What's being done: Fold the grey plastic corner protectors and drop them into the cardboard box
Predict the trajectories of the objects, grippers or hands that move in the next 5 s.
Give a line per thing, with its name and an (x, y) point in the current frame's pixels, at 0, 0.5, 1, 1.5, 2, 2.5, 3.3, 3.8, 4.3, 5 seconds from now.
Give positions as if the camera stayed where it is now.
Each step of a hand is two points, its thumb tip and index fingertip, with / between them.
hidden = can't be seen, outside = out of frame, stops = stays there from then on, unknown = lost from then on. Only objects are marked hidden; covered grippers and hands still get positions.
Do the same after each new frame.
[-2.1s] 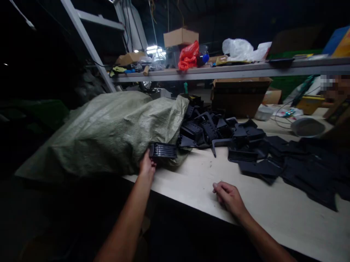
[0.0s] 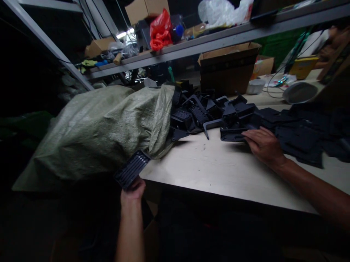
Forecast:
ribbed dark grey plastic bracket: (132, 170) (160, 187) (194, 178) (186, 190) (181, 209) (182, 203) (176, 195) (173, 192) (179, 196) (192, 212)
flat grey plastic cover plate: (238, 137) (221, 160) (222, 163) (222, 163) (221, 163) (217, 163) (177, 194) (173, 196) (178, 206) (185, 215)
left hand: (129, 177)/(126, 182) (145, 175)/(144, 181) (168, 163)/(177, 165) (164, 171)/(188, 169) (160, 185)/(188, 186) (159, 186)/(183, 181) (162, 183)/(182, 176) (165, 182)/(184, 176) (164, 176)/(180, 175) (191, 192)/(188, 204)
right hand: (247, 139)/(242, 135) (223, 168)/(221, 162) (203, 175)/(195, 177) (199, 194)/(196, 192) (226, 166)/(221, 156) (220, 171)/(218, 156) (187, 214)/(183, 191) (186, 213)/(182, 188) (182, 201)/(183, 197) (186, 216)/(193, 210)

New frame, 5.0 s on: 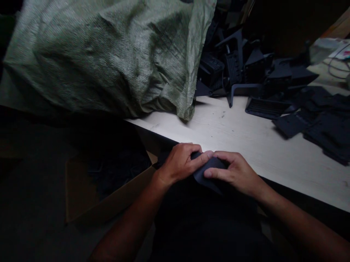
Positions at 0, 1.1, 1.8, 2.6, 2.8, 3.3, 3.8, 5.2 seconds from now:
ribbed dark grey plastic bracket: (207, 171) (207, 155) (195, 154) (200, 164) (199, 163) (201, 169) (210, 174) (183, 159)
flat grey plastic cover plate: (211, 173) (213, 153) (201, 165) (207, 173) (206, 173) (206, 173) (214, 177) (180, 165)
left hand: (210, 153)/(201, 162) (194, 146)/(194, 154) (189, 136)/(202, 143) (195, 143)/(199, 148) (192, 143)/(197, 147) (191, 145)/(194, 148) (198, 153)/(195, 161) (180, 141)/(186, 145)
right hand: (202, 174)/(206, 170) (228, 130)/(226, 137) (203, 175)/(205, 179) (194, 180)/(197, 156) (194, 182)/(195, 158) (210, 160)/(210, 175) (209, 152)/(209, 161) (184, 169)/(184, 166)

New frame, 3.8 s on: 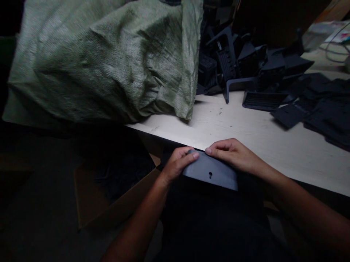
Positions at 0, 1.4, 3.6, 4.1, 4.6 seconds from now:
ribbed dark grey plastic bracket: (209, 171) (182, 158) hidden hidden hidden
flat grey plastic cover plate: (211, 173) (186, 165) hidden hidden hidden
ribbed dark grey plastic bracket: (264, 100) (264, 100) (264, 100) (251, 99) (241, 99)
left hand: (196, 151)/(194, 160) (177, 141)/(183, 145) (139, 166)/(141, 164) (154, 161)/(155, 154) (167, 135)/(158, 125)
right hand: (206, 150)/(207, 158) (183, 168)/(183, 165) (178, 142)/(173, 135) (250, 78)/(267, 61) (250, 85)/(254, 81)

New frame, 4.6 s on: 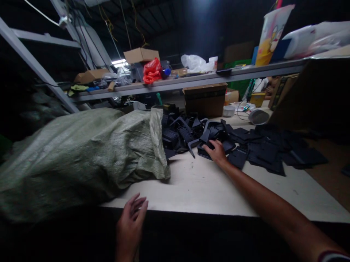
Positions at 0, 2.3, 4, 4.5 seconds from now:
ribbed dark grey plastic bracket: (207, 151) (196, 155) (195, 157) (194, 158)
green woven sack: (85, 160) hidden hidden (95, 155)
right hand: (204, 145)/(206, 142) (206, 156)/(202, 150) (203, 158)/(201, 152) (203, 160)/(201, 153)

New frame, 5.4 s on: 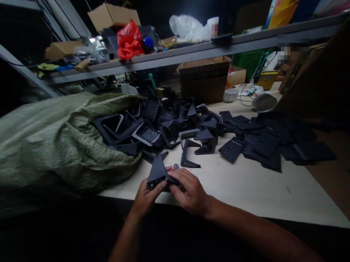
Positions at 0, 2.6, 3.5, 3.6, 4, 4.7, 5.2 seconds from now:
ribbed dark grey plastic bracket: (161, 175) hidden (154, 220) (153, 220) (151, 218) (145, 213) (144, 216)
flat grey plastic cover plate: hidden (280, 148) (192, 186) (190, 186) (158, 209) (152, 213) (152, 227)
right hand: (171, 187)/(165, 176) (274, 156)/(284, 145) (194, 200)/(191, 182) (192, 199)/(190, 182) (161, 231)/(158, 206) (154, 239)/(153, 210) (144, 201)/(141, 204)

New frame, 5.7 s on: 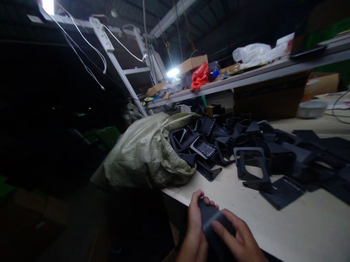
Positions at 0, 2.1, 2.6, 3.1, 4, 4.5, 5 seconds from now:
ribbed dark grey plastic bracket: (211, 221) hidden (199, 226) (191, 228) (194, 233) (197, 234) (209, 246)
flat grey plastic cover plate: (220, 231) hidden (202, 225) (196, 236) (199, 242) (201, 242) (211, 247)

